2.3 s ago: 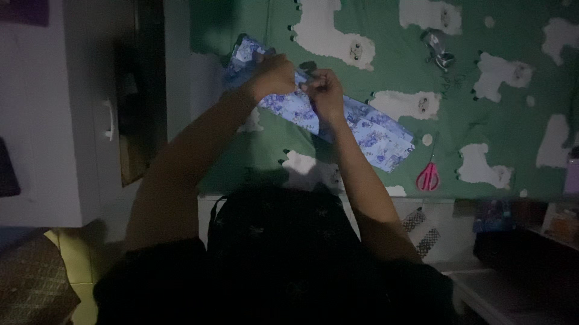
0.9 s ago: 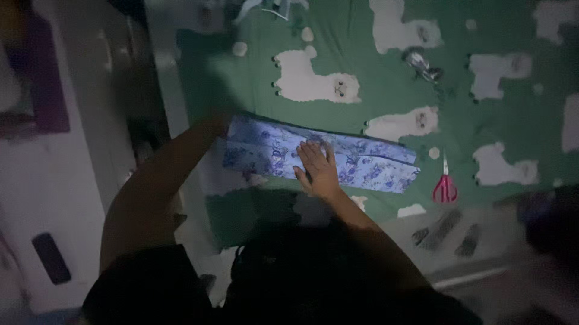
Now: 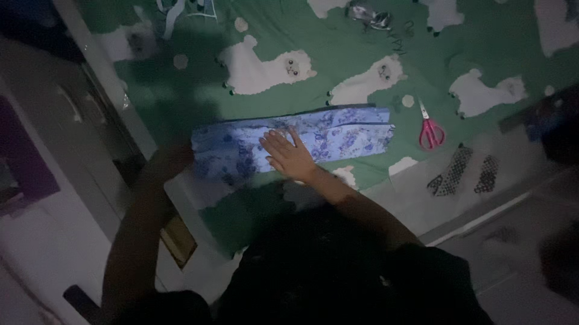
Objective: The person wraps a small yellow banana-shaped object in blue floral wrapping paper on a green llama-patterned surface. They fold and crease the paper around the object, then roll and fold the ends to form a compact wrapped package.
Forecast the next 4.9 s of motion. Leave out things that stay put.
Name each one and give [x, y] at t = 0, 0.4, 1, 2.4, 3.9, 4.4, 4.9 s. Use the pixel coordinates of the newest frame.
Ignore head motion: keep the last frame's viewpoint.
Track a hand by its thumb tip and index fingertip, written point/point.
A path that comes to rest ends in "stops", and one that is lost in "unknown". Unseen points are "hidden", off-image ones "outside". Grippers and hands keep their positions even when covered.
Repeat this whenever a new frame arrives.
blue floral wrapping paper package: [294, 143] [297, 131] [287, 138] [288, 146] [302, 130] [305, 133] [305, 134]
left hand: [205, 148]/[199, 137] [303, 159]/[298, 135] [314, 136]/[297, 121] [302, 139]/[289, 123] [327, 126]/[306, 105] [304, 76]/[297, 65] [300, 82]/[295, 73]
right hand: [268, 160]/[262, 140] [359, 133]/[373, 114] [374, 117]/[382, 122] [333, 145]/[334, 131] [306, 86]/[311, 58] [314, 85]/[311, 76] [312, 80]/[312, 77]

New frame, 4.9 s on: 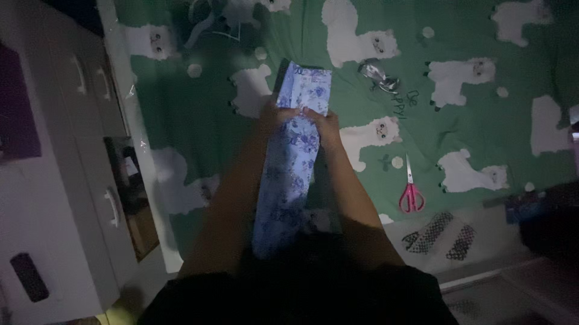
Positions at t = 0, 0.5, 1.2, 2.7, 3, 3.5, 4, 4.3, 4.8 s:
left hand: [296, 112]/[294, 102] [295, 106]/[287, 105] [293, 106]/[283, 107] [291, 109]/[286, 99] [294, 117]/[291, 107] [304, 124]/[299, 115] [307, 131]/[299, 112] [307, 129]/[298, 110] [307, 131]/[298, 107]
right hand: [308, 112]/[310, 110] [305, 107]/[307, 107] [304, 91]/[320, 83] [310, 113]/[311, 102] [305, 111]/[314, 101] [311, 106]/[311, 105] [305, 91]/[315, 86] [307, 95]/[312, 97] [299, 92]/[306, 96]

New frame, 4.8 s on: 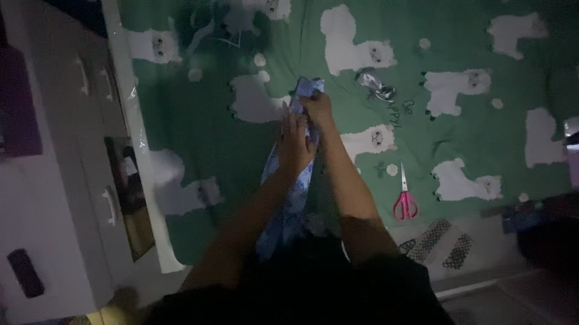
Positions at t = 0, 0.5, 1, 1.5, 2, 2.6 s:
left hand: [308, 140]/[299, 116] [309, 139]/[298, 116] [306, 136]/[298, 119] [302, 134]/[299, 116] [303, 132]/[299, 118] [309, 101]/[306, 100]
right hand: [300, 100]/[307, 103] [298, 95]/[304, 78] [299, 99]/[325, 71] [311, 124]/[318, 119] [308, 128]/[307, 122] [308, 128]/[311, 112]

